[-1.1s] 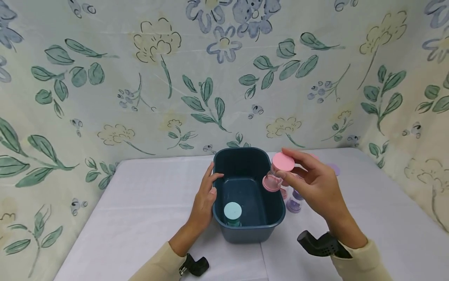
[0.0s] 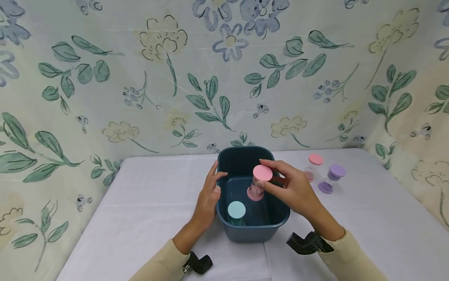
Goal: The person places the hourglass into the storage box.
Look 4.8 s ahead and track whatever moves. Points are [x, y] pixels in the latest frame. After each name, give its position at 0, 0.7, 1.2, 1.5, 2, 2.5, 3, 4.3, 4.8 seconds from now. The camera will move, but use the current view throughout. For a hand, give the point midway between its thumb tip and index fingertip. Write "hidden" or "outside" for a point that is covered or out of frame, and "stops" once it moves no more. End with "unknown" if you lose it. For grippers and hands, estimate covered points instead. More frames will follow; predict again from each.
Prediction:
pink hourglass: [259, 183] [253, 185] [250, 187] [249, 188] [242, 187] [239, 188] [240, 190] [239, 195] [238, 196]
right hand: [264, 174] [256, 176] [250, 179] [248, 180] [243, 181] [241, 182] [242, 185] [243, 190] [241, 191]

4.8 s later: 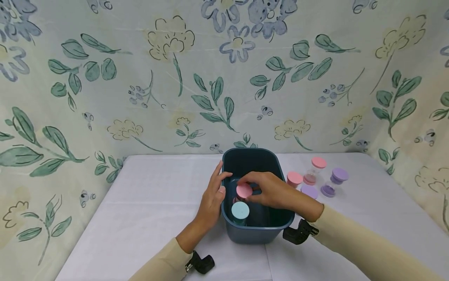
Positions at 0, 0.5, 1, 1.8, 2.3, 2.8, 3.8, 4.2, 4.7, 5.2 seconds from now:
right hand: [245, 192] [244, 192] [244, 192] [245, 187] [249, 181] [252, 181] [273, 174] [282, 175] [292, 175] [301, 179]

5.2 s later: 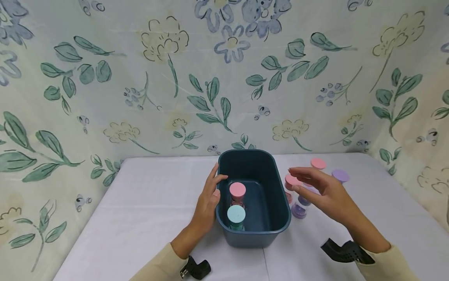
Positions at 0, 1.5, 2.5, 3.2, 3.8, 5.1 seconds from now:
right hand: [297, 180] [309, 186] [309, 191] [310, 193] [310, 193] [312, 190]

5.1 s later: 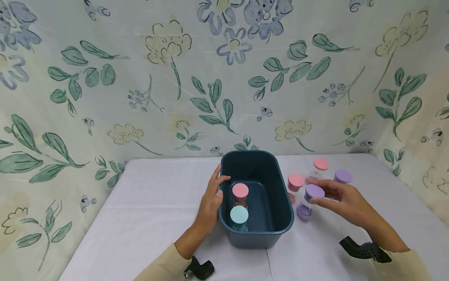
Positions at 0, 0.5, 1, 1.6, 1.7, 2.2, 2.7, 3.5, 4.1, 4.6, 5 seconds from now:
purple hourglass: [309, 202] [308, 202] [309, 199] [309, 197] [309, 196] [310, 191] [309, 184] [305, 174] [292, 164] [279, 157] [269, 152]
right hand: [314, 190] [314, 191] [315, 190] [315, 187] [315, 186] [317, 180] [316, 173] [311, 162] [297, 153] [284, 144] [273, 139]

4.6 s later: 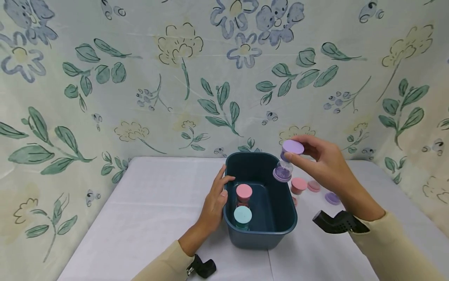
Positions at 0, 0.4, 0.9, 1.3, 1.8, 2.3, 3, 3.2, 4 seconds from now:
purple hourglass: [287, 161] [277, 156] [267, 154] [258, 155] [250, 158] [244, 159] [243, 162] [243, 164] [244, 172]
right hand: [292, 149] [281, 144] [270, 141] [261, 143] [253, 146] [247, 147] [246, 153] [245, 156] [247, 166]

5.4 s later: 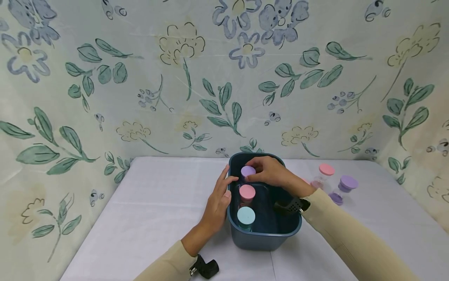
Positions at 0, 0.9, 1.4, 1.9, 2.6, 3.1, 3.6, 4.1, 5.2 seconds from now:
right hand: [249, 173] [250, 178] [250, 177] [250, 174] [250, 166] [252, 164] [259, 162] [269, 158] [295, 165]

